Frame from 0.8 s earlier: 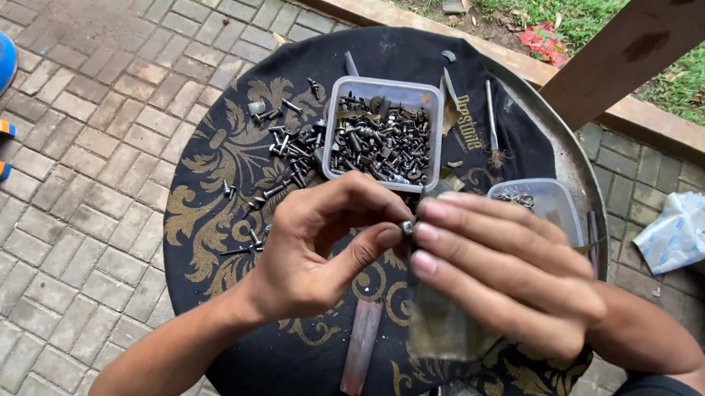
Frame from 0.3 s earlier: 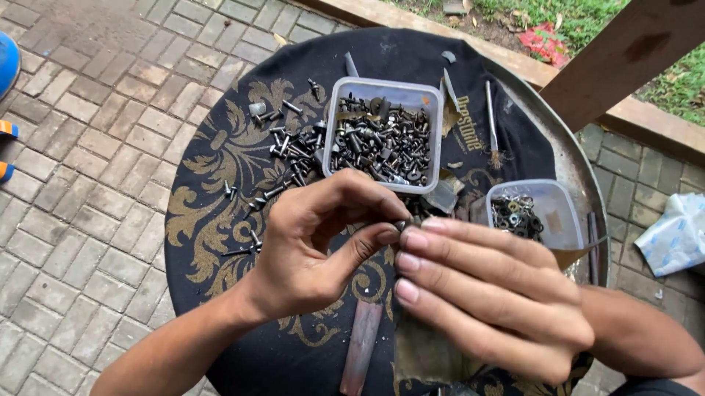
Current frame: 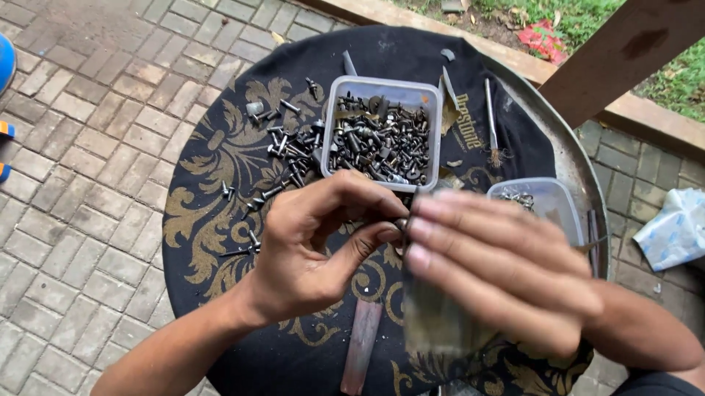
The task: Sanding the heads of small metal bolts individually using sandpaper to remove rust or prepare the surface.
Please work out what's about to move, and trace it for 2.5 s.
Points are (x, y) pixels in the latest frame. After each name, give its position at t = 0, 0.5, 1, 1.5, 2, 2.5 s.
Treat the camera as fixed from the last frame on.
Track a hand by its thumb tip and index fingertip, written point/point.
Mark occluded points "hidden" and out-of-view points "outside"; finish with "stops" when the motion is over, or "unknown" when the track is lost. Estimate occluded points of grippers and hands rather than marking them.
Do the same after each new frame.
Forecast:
small metal bolt: (402, 224) (402, 215) (403, 208) (398, 206) stops
worn gray-green sandpaper piece: (441, 286) (437, 276) (422, 294) (434, 264) (430, 268) (418, 300)
left hand: (396, 232)/(398, 212) (395, 219)/(395, 206) (389, 210)/(394, 200) (387, 209)/(391, 197) (385, 207)/(389, 191) (386, 203)/(391, 198)
right hand: (433, 299)/(410, 251) (429, 287)/(406, 244) (430, 305)/(393, 270) (429, 264)/(407, 230) (414, 268)/(400, 235) (419, 289)/(386, 258)

